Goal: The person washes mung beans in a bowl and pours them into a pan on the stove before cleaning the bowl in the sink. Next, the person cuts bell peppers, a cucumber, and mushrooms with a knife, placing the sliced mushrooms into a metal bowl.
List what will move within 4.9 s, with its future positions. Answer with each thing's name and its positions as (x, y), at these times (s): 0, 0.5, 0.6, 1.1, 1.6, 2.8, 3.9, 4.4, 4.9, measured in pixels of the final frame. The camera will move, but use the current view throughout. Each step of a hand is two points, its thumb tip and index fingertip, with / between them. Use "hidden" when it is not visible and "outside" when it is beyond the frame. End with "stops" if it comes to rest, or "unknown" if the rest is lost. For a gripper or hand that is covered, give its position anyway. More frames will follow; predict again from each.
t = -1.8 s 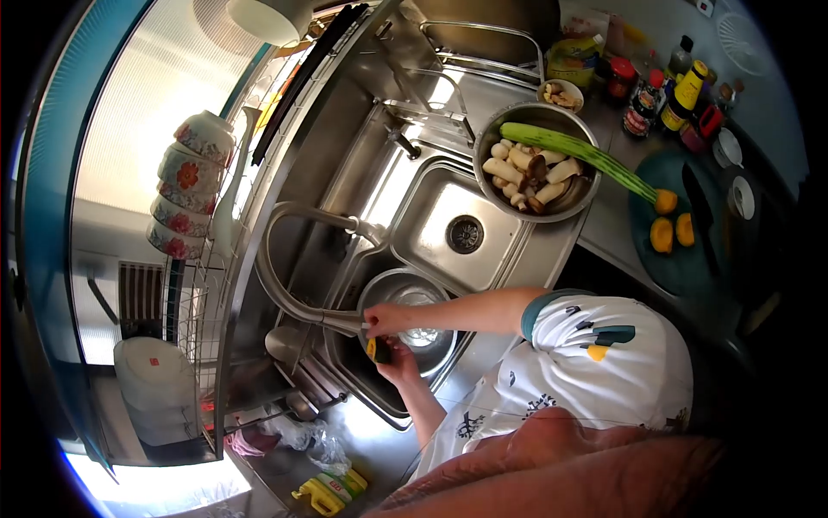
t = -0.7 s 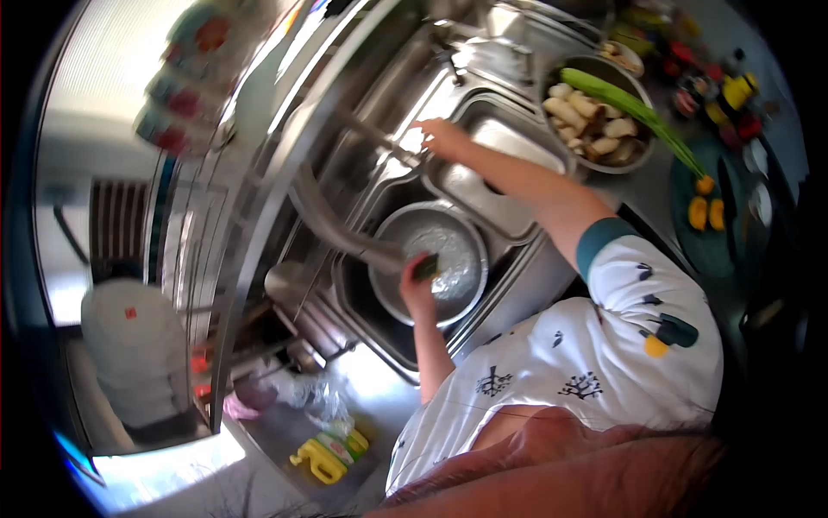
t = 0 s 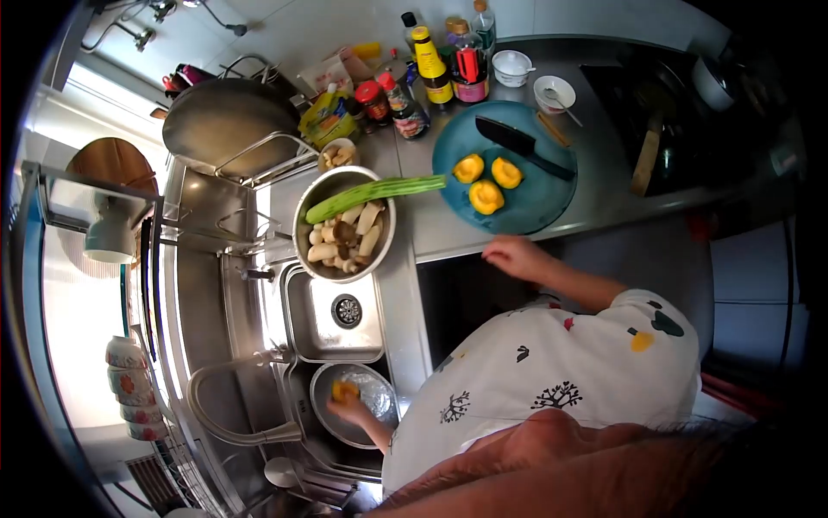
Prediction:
yellow bell pepper piece: (344, 391) (488, 152) (481, 141) (478, 139) stops
black kitchen knife: (520, 144) (523, 141) (523, 142) (556, 153) (541, 166) (520, 145) stops
long green cucumber: (373, 192) (373, 192) (373, 192) (373, 192) (373, 192) (354, 196) (539, 149) (509, 153) (509, 153)
large metal bowl of mushrooms: (344, 224) (344, 224) (344, 224) (344, 224) (344, 224) (344, 224) (344, 224) (344, 224) (340, 257)
left hand: (344, 392)/(328, 397) (481, 151)/(471, 139) (476, 139)/(465, 131) (523, 114)/(518, 99) (532, 152)/(530, 147) (352, 396)/(345, 391) (358, 198)/(328, 194) (329, 279)/(328, 277) (345, 304)/(335, 290)
right hand: (491, 259)/(490, 256) (551, 175)/(545, 157) (548, 174)/(542, 155) (589, 194)/(579, 177) (581, 202)/(568, 184) (408, 191)/(397, 173) (555, 188)/(559, 171) (501, 183)/(500, 160) (324, 242)/(325, 215)

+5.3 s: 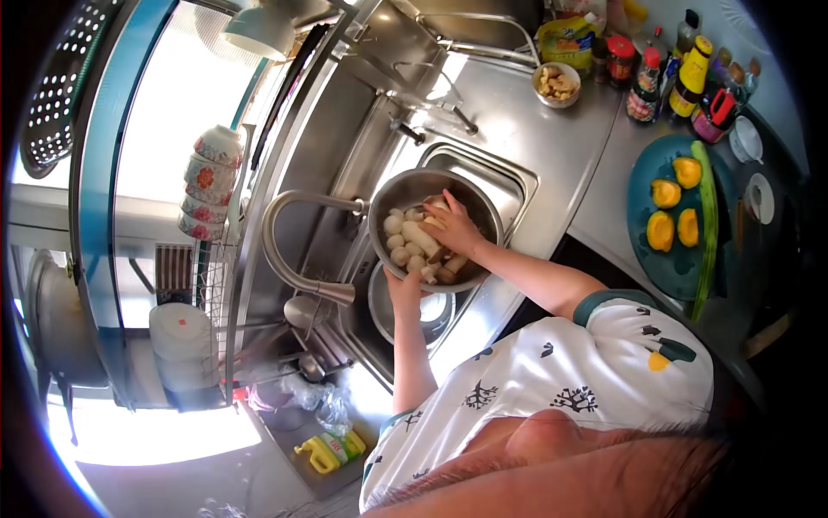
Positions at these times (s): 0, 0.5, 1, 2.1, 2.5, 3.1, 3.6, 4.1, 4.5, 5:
large metal bowl of mushrooms: (435, 231) (422, 249) (423, 246) (435, 242) (434, 243) (434, 242) (433, 242) (476, 211) (548, 168) (567, 162)
left hand: (421, 272)/(398, 249) (410, 285)/(374, 267) (409, 281)/(372, 262) (419, 273)/(383, 252) (416, 277)/(381, 253) (417, 275)/(381, 252) (417, 276)/(383, 252) (458, 262)/(463, 251) (515, 207)/(520, 198) (534, 182)/(529, 152)
right hand: (421, 230)/(425, 207) (411, 247)/(412, 227) (414, 243)/(415, 223) (427, 236)/(429, 221) unknown

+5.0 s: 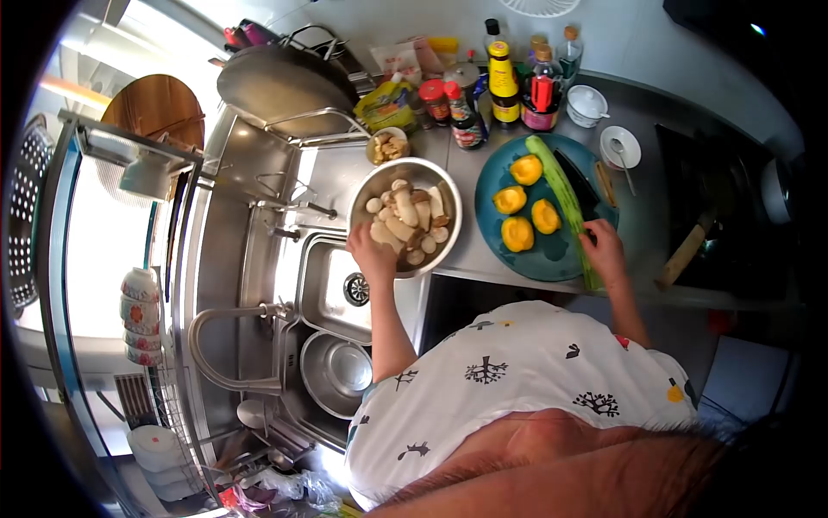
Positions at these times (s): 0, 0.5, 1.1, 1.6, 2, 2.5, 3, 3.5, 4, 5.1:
king oyster mushroom: hidden (405, 231) (395, 228) (359, 208) (378, 205) (371, 208) (347, 227) (367, 209) (354, 212) hidden
king oyster mushroom: (405, 205) (405, 205) (405, 205) (405, 205) (399, 202) (392, 202) (364, 205) (382, 186) (369, 190) hidden
king oyster mushroom: hidden hidden (423, 211) (423, 211) (423, 211) (423, 211) (422, 212) (426, 218) hidden (507, 191)
left hand: (382, 244)/(369, 222) (397, 256)/(397, 222) (397, 239)/(388, 223) (356, 215)/(360, 210) (404, 207)/(386, 200) (405, 215)/(381, 198) (369, 230)/(361, 212) (389, 206)/(374, 198) (375, 208)/(363, 200) (426, 189)/(400, 177)
right hand: (582, 235)/(586, 225) (576, 242)/(583, 207) (603, 235)/(605, 213) (606, 238)/(604, 216) (604, 228)/(607, 210) (427, 205)/(419, 186) (416, 199)/(413, 189) (414, 210)/(415, 193) (414, 200)/(407, 193) (503, 197)/(503, 184)

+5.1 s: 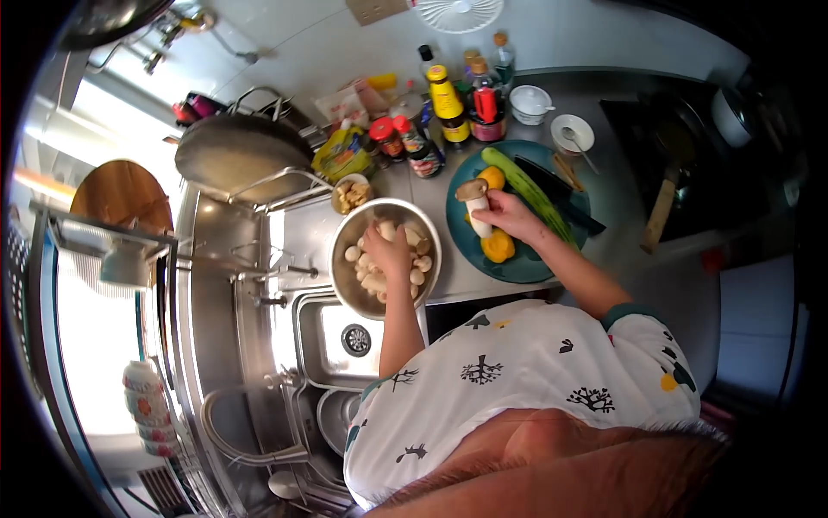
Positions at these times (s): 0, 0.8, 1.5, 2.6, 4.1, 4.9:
black kitchen knife: (554, 190) (554, 190) (554, 190) (591, 197) (563, 192) (559, 196)
king oyster mushroom: (476, 207) (509, 221) (500, 229) (558, 187) (559, 192) (559, 196)
left hand: (398, 227)/(371, 221) (518, 234)/(509, 211) (511, 239)/(499, 216) (562, 180)/(544, 166) (545, 194)/(549, 191) (546, 201)/(549, 196)
right hand: (475, 214)/(471, 201) (534, 222)/(537, 216) (520, 234)/(521, 230) (605, 234)/(607, 222) (580, 220)/(585, 221) (576, 226)/(582, 226)

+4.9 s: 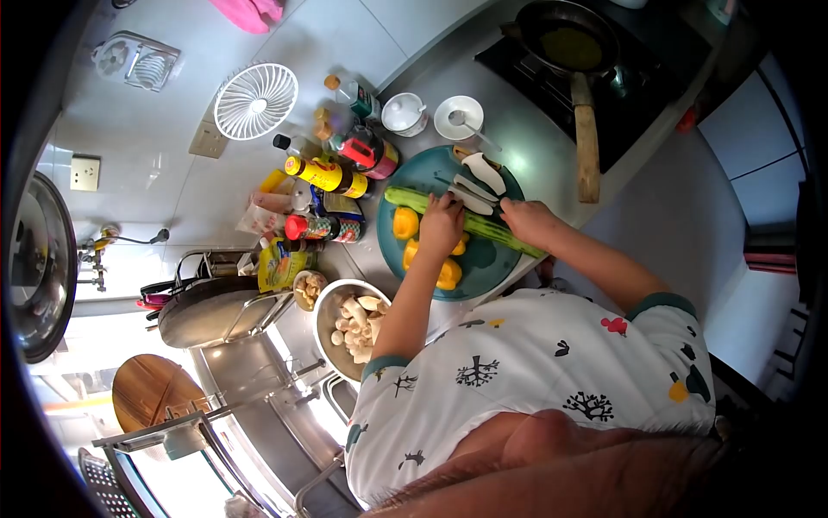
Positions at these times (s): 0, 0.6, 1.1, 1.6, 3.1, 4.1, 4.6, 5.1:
black kitchen knife: (472, 196) (470, 201) (509, 191) hidden (483, 197) (495, 188) (532, 191) (547, 196)
left hand: (461, 211)/(462, 203) (461, 213)/(461, 206) (467, 184)/(474, 165) (470, 193)/(472, 179) (458, 184)/(448, 183) (449, 185)/(445, 174) (452, 206)/(482, 168) (459, 204)/(497, 166)
right hand: (503, 217)/(510, 212) (496, 221)/(495, 214) (525, 214)/(534, 210) (522, 214)/(530, 212) (515, 206)/(513, 198) (510, 202)/(518, 198) (553, 225)/(561, 223) (568, 234)/(575, 234)

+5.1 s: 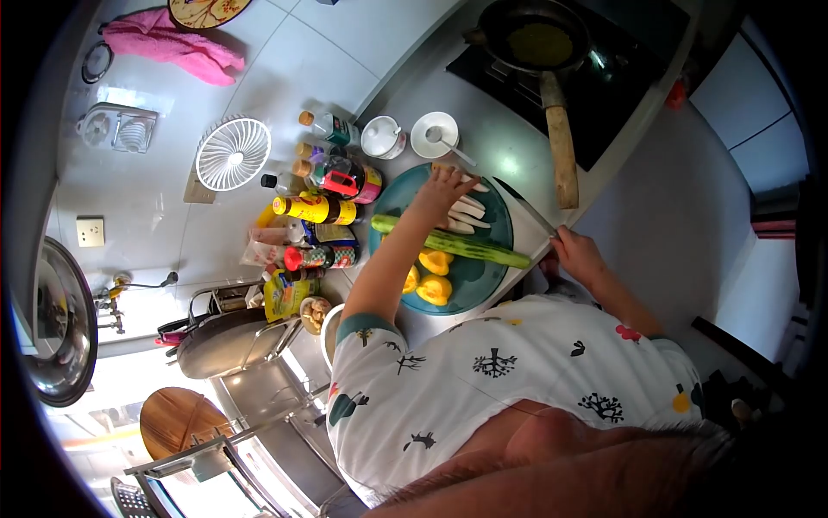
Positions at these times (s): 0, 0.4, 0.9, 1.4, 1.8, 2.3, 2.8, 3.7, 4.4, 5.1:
black kitchen knife: (525, 206) (523, 206) (518, 207) (450, 211) (445, 212) (446, 215) (448, 211) (365, 372) (364, 371) (349, 367)
king oyster mushroom: (467, 210) (466, 214) (466, 206) (320, 308) (350, 324) stops
small white button mushroom: hidden hidden hidden hidden hidden hidden (346, 348) (348, 375) (354, 371) (352, 363)
left hand: (444, 222)/(476, 179) (442, 225)/(463, 191) (450, 208)/(459, 196) (343, 316)/(327, 309) (358, 321)/(355, 326) (352, 366)/(346, 365) (357, 350)/(355, 346) (350, 384)/(338, 364) (360, 373)/(344, 356) (341, 368)/(341, 353)
right hand: (553, 240)/(561, 239) (550, 241)/(559, 239) (547, 242)/(553, 237) (489, 228)/(475, 214) (484, 231)/(467, 219) (490, 234)/(473, 222) (492, 228)/(477, 211) (391, 369)/(383, 366) (392, 368)/(392, 363) (381, 364)/(382, 358)

